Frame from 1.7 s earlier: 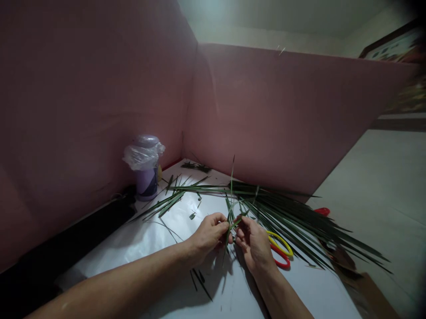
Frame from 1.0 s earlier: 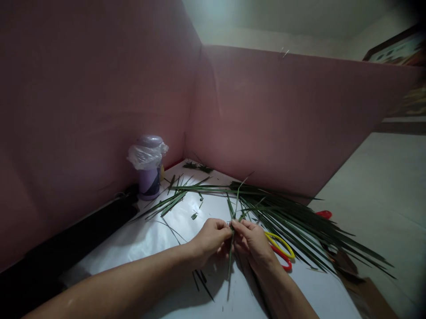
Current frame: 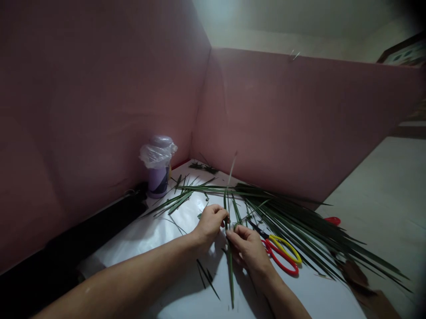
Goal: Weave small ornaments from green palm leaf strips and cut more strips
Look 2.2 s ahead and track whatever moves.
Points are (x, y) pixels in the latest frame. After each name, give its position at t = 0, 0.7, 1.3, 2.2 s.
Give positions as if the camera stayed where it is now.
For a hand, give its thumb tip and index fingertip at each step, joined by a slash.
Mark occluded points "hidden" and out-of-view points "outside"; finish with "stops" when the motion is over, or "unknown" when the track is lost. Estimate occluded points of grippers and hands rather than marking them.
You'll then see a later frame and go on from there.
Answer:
split green palm leaf strip: (228, 227) (228, 227) (240, 225) (240, 223)
left hand: (227, 215)/(227, 218) (221, 194)/(222, 195) (242, 221)/(240, 237) (241, 231)/(240, 238)
right hand: (226, 229)/(237, 242) (228, 228)/(234, 239) (241, 219)/(244, 229) (242, 218)/(242, 226)

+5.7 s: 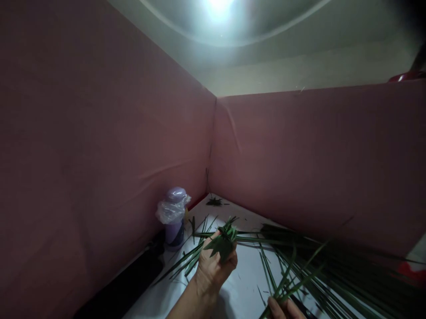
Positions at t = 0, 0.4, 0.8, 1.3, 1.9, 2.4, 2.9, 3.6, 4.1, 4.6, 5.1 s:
woven palm leaf ornament: (224, 240) (221, 248) (222, 251) (224, 249) (222, 246) (221, 248) (228, 245) (250, 265) (242, 274) (249, 278) (242, 274)
left hand: (222, 231)/(218, 239) (220, 238)/(220, 238) (222, 234)/(220, 242) (225, 238)/(219, 246) (223, 238)/(219, 236) (222, 238)/(216, 242) (223, 232)/(222, 235) (245, 243)/(247, 251) (239, 248)/(236, 248) (239, 247)/(237, 249) (240, 242)/(240, 248)

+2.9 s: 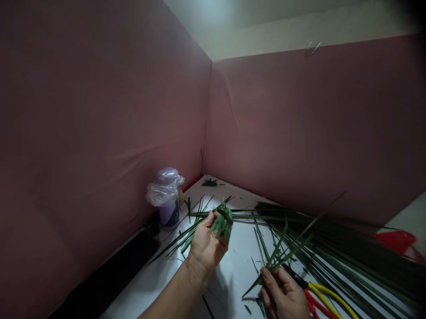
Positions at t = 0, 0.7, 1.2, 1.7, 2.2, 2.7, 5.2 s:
woven palm leaf ornament: (222, 223) (245, 242) (237, 249) (243, 252) (237, 250) (237, 250) (210, 181)
left hand: (218, 212)/(217, 215) (241, 222)/(243, 230) (234, 226)/(231, 226) (234, 225)/(232, 227) (235, 221)/(235, 226) (233, 217)/(232, 222) (225, 174)/(223, 175)

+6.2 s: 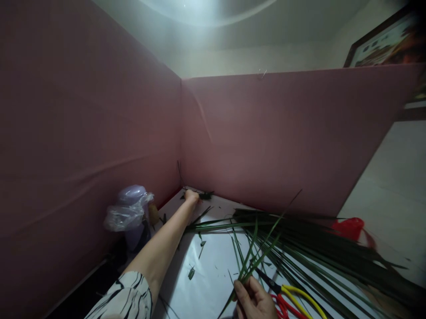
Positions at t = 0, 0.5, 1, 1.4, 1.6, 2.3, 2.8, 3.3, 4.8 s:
split green palm leaf strip: (243, 276) (243, 277) (242, 283) (242, 286) (242, 284) (256, 291) (247, 289) (240, 288) (231, 294)
left hand: (202, 190)/(200, 192) (221, 228)/(222, 229) (235, 294)/(236, 294) (238, 297)/(234, 308) (239, 301)/(237, 307) outside (235, 315)/outside (236, 307)/(237, 315) (233, 287)/(233, 293)
right hand: (235, 278)/(239, 294) (236, 282)/(241, 299) (239, 285)/(244, 303) (240, 285)/(246, 304) (245, 282)/(247, 302) (276, 270)/(277, 277) (278, 277)/(279, 276) (258, 298)/(254, 284) (229, 305)/(232, 309)

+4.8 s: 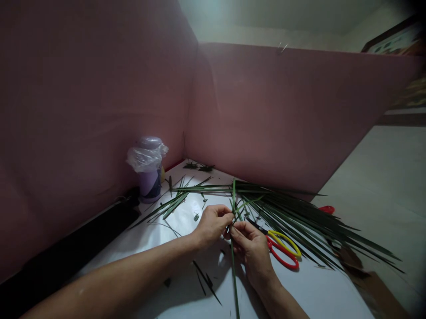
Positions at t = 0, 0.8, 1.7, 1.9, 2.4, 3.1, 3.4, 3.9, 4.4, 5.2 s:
split green palm leaf strip: (233, 222) (236, 224) (236, 224) (238, 223) (234, 222) (230, 226) (229, 227) (227, 226) stops
left hand: (235, 216)/(234, 220) (233, 213)/(233, 221) (235, 216)/(231, 220) (237, 217)/(234, 217) (228, 215)/(223, 217) (229, 214)/(225, 216) (230, 218)/(227, 218) (228, 211)/(226, 215) (217, 203)/(217, 207) (220, 207)/(222, 214)
right hand: (231, 227)/(232, 231) (238, 222)/(237, 217) (236, 228)/(235, 225) (244, 220)/(243, 224) (245, 217)/(237, 223) (230, 225)/(228, 233) (226, 228)/(229, 240) (225, 229)/(226, 239) (229, 227)/(228, 234) (224, 227)/(223, 236)

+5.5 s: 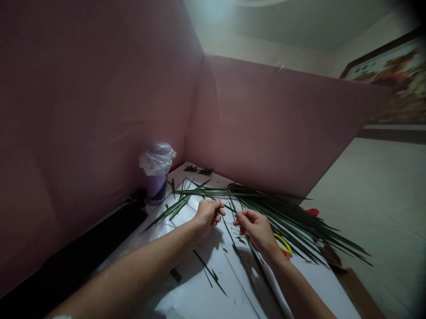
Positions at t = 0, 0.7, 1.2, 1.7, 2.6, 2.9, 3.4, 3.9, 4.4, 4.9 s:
split green palm leaf strip: (233, 211) (272, 190) (236, 207) (228, 229) (234, 232) (234, 231) (231, 231) (233, 233) (239, 235) (237, 244)
left hand: (221, 199)/(224, 206) (279, 200)/(274, 217) (241, 196)/(239, 203) (228, 213)/(228, 216) (231, 221)/(233, 223) (228, 216)/(230, 219) (228, 213)/(228, 217) (231, 218)/(231, 222) (241, 228)/(237, 230) (237, 230)/(237, 230)
right hand: (235, 214)/(236, 220) (265, 214)/(259, 193) (255, 237)/(254, 223) (221, 237)/(223, 245) (235, 236)/(235, 245) (236, 239)/(236, 245) (233, 237)/(236, 245) (236, 236)/(236, 244) (241, 233)/(239, 244) (266, 240)/(262, 241)

